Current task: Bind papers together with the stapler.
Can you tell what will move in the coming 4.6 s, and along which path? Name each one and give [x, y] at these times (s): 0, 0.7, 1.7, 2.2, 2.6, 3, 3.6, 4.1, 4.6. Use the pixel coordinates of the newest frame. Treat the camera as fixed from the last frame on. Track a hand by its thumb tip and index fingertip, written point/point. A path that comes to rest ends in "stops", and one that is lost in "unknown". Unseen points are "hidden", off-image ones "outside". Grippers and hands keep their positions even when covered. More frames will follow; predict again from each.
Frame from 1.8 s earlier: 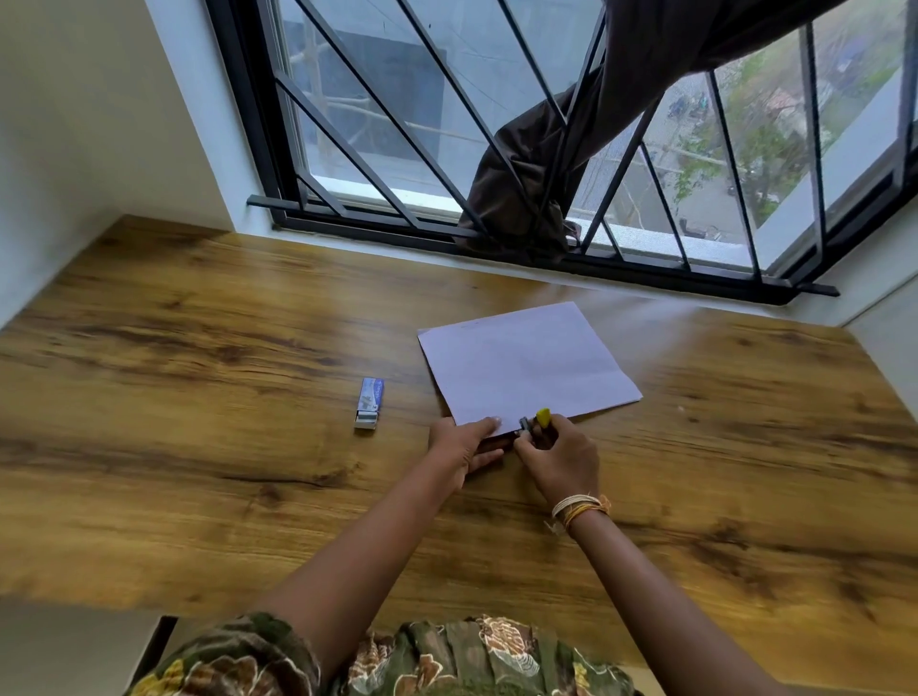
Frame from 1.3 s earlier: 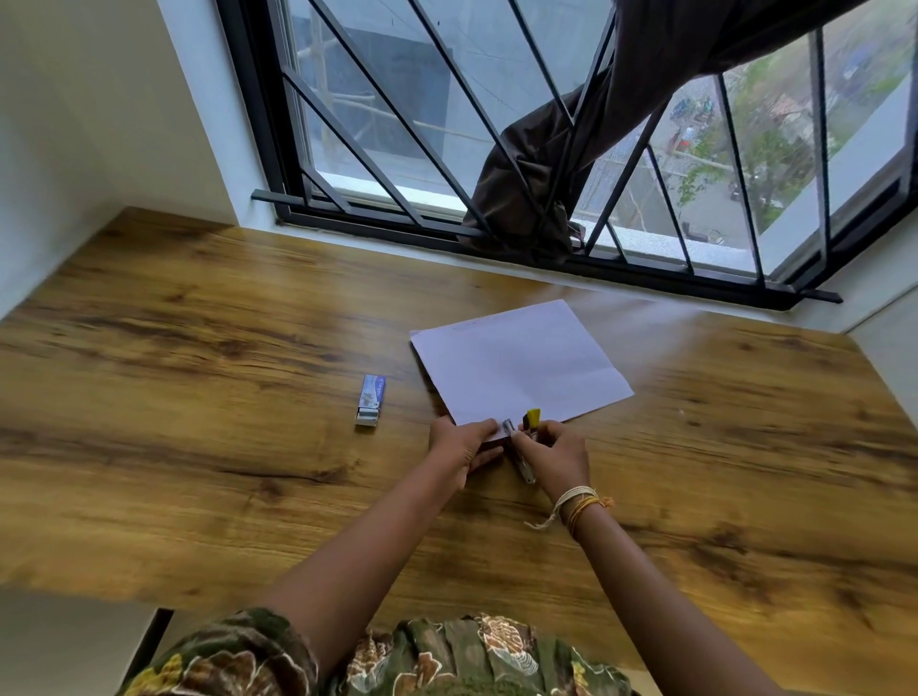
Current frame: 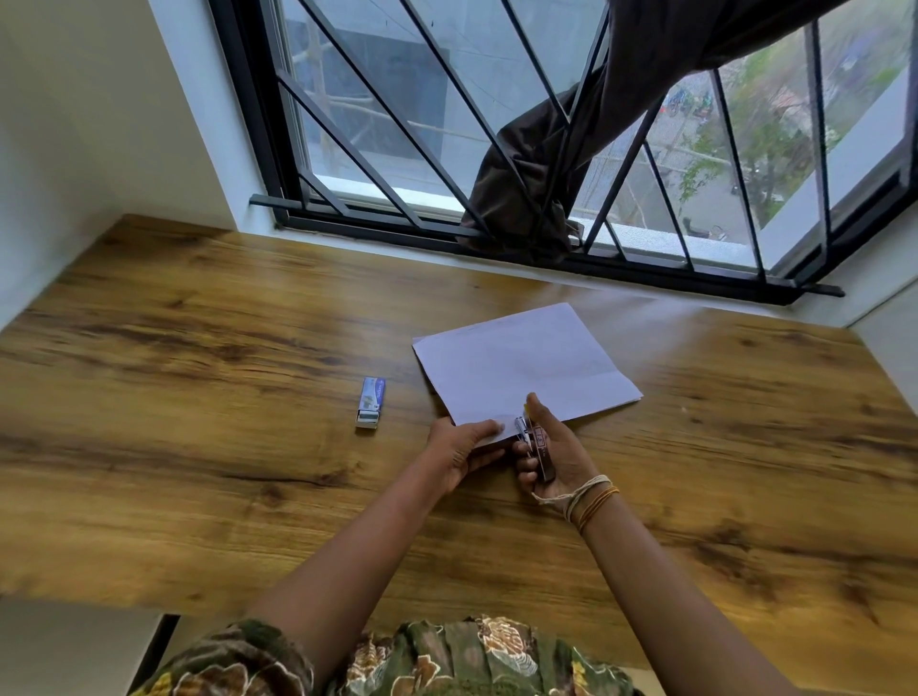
yellow and silver stapler: [535, 445] [531, 452] [547, 452] [583, 436] [600, 440] [555, 450] [532, 430] [530, 433] [533, 439]
left hand: [504, 430]/[491, 418] [507, 431]/[495, 419] [507, 431]/[497, 417] [502, 433]/[493, 417] [485, 394]/[477, 393] [504, 417]/[497, 417] [508, 418]/[495, 421] stops
right hand: [526, 395]/[507, 430] [511, 405]/[505, 434] [533, 399]/[521, 432] [577, 391]/[565, 410] [566, 412]/[580, 424] [536, 425]/[537, 437] [521, 431]/[529, 434] [545, 395]/[524, 426] [534, 397]/[506, 422]

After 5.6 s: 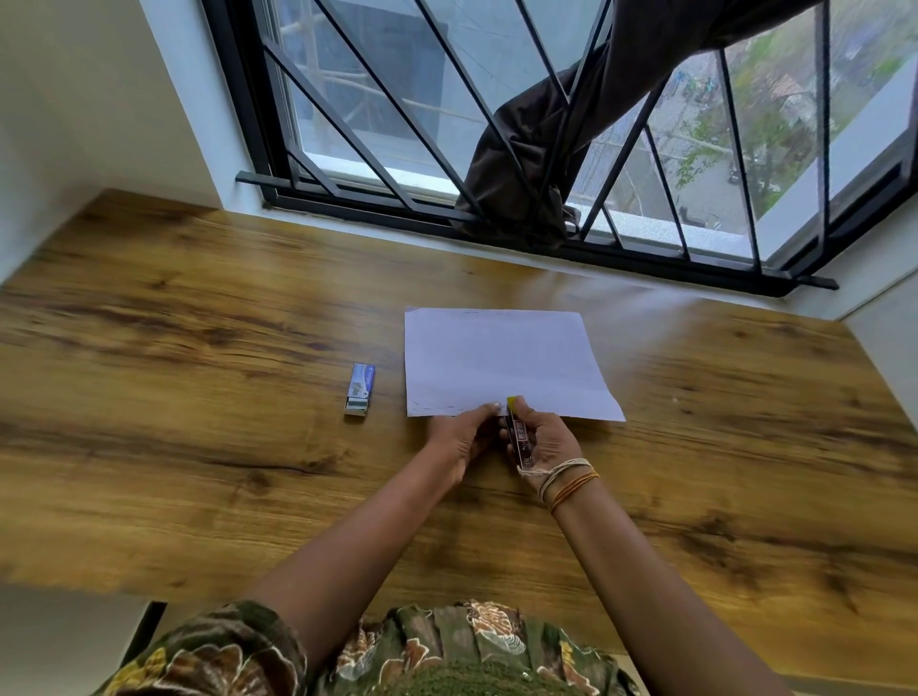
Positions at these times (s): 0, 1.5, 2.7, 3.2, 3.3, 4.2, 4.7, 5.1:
stack of white papers: [502, 362] [493, 354] [490, 351] [493, 354] [499, 357] [506, 359] [495, 359] [488, 349]
left hand: [501, 408]/[494, 410] [488, 391]/[501, 403] [493, 393]/[502, 407] [503, 401]/[501, 409] [506, 404]/[503, 410] [506, 400]/[501, 410] [526, 389]/[516, 412] [519, 385]/[523, 410]
right hand: [511, 398]/[501, 414] [511, 389]/[502, 408] [518, 392]/[502, 410] [532, 397]/[514, 413] [530, 393]/[513, 413] [517, 397]/[511, 413] [506, 396]/[494, 415] [495, 399]/[497, 412]

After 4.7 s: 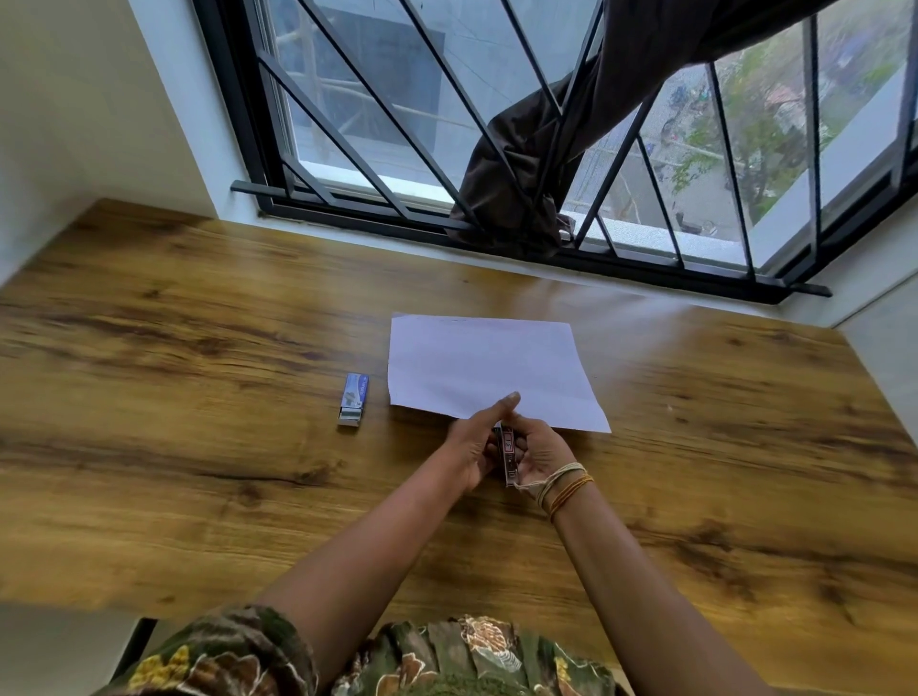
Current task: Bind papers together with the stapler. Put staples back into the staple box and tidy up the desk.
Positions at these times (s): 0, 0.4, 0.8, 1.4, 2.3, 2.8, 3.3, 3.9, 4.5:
yellow and silver stapler: [508, 451] [510, 446] [510, 447] [507, 443] [586, 457] [643, 444] [656, 461] stops
left hand: [520, 399]/[510, 422] [513, 395]/[517, 420] [489, 401]/[506, 425] [500, 383]/[506, 414] [487, 414]/[489, 417] [489, 418]/[489, 421] [474, 409]/[493, 432] [480, 413]/[485, 414] [484, 415]/[484, 417]
right hand: [500, 406]/[488, 425] [489, 409]/[492, 422] [501, 397]/[489, 419] [496, 395]/[491, 420] [572, 416]/[572, 444] [622, 441]/[652, 439] [515, 427]/[505, 420] [503, 426]/[503, 430] [507, 416]/[503, 422]

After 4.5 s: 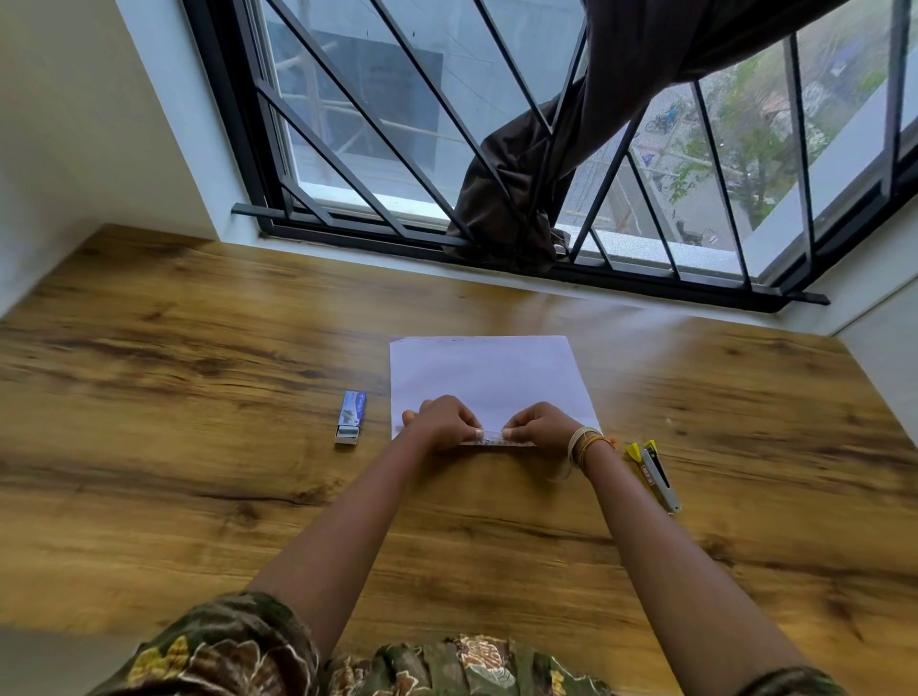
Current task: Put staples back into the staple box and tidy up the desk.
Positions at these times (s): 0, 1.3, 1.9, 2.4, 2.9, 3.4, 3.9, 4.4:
yellow and silver stapler: [654, 474] [643, 461] [513, 404] [386, 362] [368, 361] stops
small blue staple box: [350, 416] [350, 416] [350, 416] [350, 416] [350, 416] [376, 415] [374, 408] [368, 403]
left hand: [481, 430]/[481, 432] [489, 464]/[490, 421] [400, 455]/[407, 434] [308, 458]/[304, 434] [298, 452]/[296, 422] [339, 415]/[347, 409] [370, 413]/[375, 402] [365, 406]/[367, 401]
right hand: [504, 432]/[501, 437] [624, 490]/[656, 455] [524, 440]/[522, 403] [385, 378]/[392, 351] [345, 402]/[348, 379] [384, 426]/[364, 409] [389, 432]/[384, 412] [378, 431]/[375, 416]

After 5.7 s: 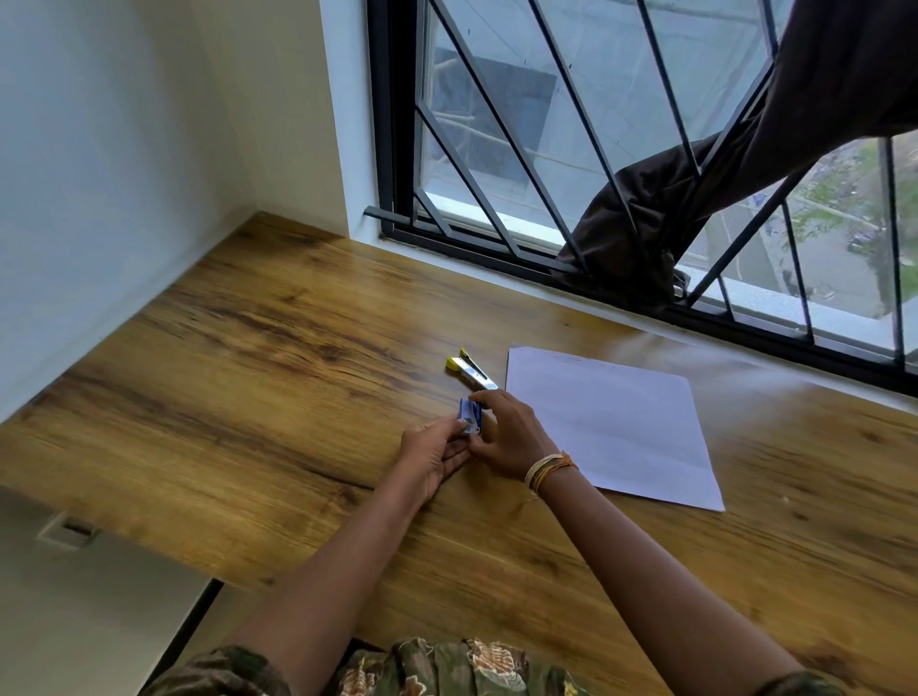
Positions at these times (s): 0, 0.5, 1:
left hand: [463, 422]/[466, 420] [454, 449]/[455, 432] [521, 503]/[528, 471]
right hand: [467, 437]/[470, 398] [491, 432]/[495, 399] [626, 475]/[641, 451]

